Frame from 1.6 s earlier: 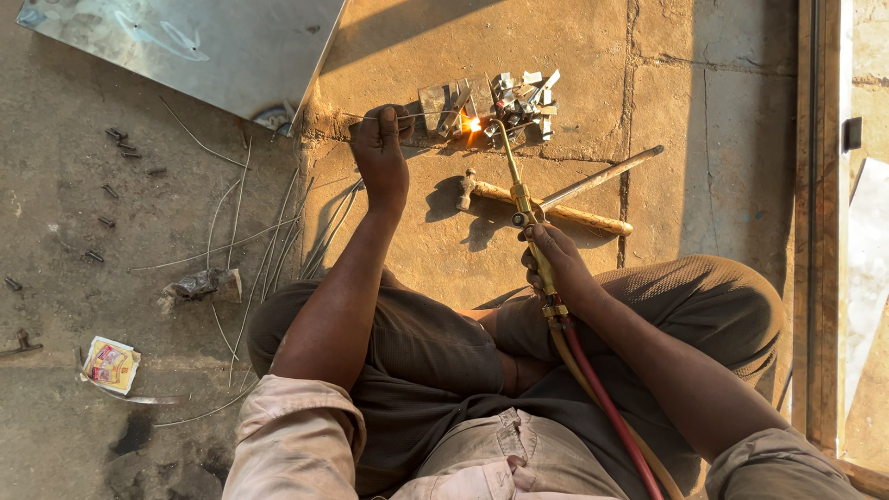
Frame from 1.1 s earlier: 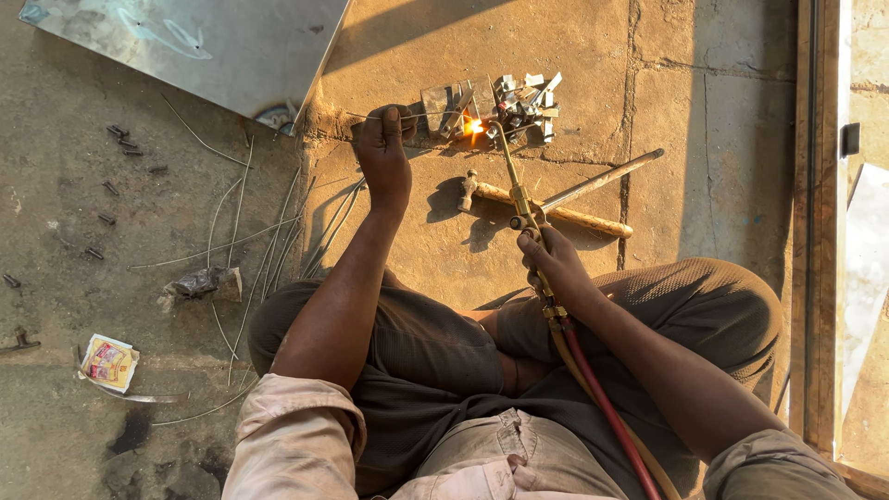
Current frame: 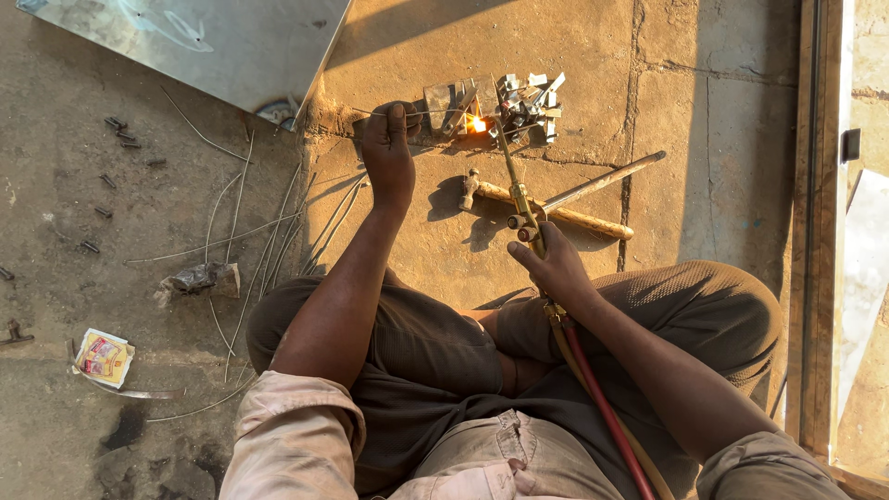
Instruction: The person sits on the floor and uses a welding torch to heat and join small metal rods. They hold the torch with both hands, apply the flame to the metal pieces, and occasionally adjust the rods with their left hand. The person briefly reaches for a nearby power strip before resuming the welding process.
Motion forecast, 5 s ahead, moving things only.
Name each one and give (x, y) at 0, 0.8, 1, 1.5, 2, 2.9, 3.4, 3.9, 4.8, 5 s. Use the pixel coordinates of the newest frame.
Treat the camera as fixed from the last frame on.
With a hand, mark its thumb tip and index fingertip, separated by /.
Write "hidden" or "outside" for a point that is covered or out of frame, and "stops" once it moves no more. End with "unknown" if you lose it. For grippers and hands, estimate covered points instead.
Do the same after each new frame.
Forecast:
brass welding torch with hoses: (524, 211) (524, 213) (524, 214) (526, 213) (531, 212) (530, 212) (530, 213) (540, 215) stops
right hand: (510, 246)/(529, 240) (509, 248)/(529, 241) (508, 248)/(529, 241) (511, 245)/(530, 240) (519, 241)/(531, 246) (519, 236)/(530, 247) (521, 238)/(530, 250) (533, 236)/(534, 249) (550, 240)/(531, 252) (551, 240)/(531, 252)

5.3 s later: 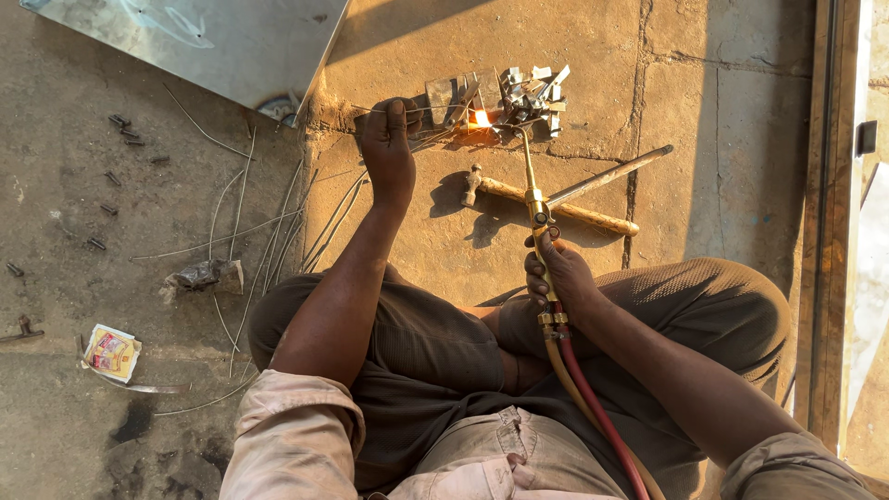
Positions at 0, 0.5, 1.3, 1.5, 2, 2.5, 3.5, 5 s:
thin filler wire rod: (413, 110) (414, 112) (418, 112) (418, 112) (417, 115) (418, 111) (455, 120) (480, 150)
small metal strip with welded end: (479, 111) (479, 111) (479, 111) (479, 111) (479, 111) (479, 111) (504, 106) (517, 107)
left hand: (398, 108)/(411, 107) (399, 111)/(412, 109) (404, 110)/(416, 110) (404, 110)/(416, 109) (403, 114)/(415, 112) (403, 113)/(415, 111) (450, 145)/(458, 129) (473, 176)/(494, 161)
right hand: (547, 234)/(529, 246) (546, 236)/(528, 247) (545, 237)/(529, 249) (545, 237)/(528, 249) (538, 241)/(526, 251) (518, 242)/(519, 237) (542, 213)/(532, 217) (567, 212)/(535, 224)

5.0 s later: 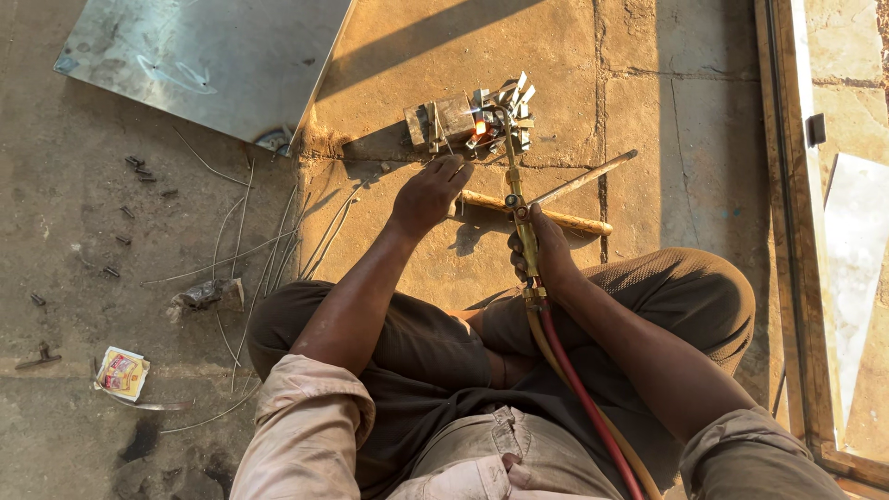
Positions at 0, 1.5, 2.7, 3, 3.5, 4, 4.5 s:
thin filler wire rod: (451, 156) (391, 127) (388, 133) (386, 134) (412, 163) (440, 195) (448, 201)
left hand: (448, 181)/(466, 164) (365, 127)/(377, 120) (361, 134)/(374, 127) (355, 135)/(368, 126) (411, 142)/(419, 139) (506, 221)/(516, 186) (508, 226)/(518, 198)

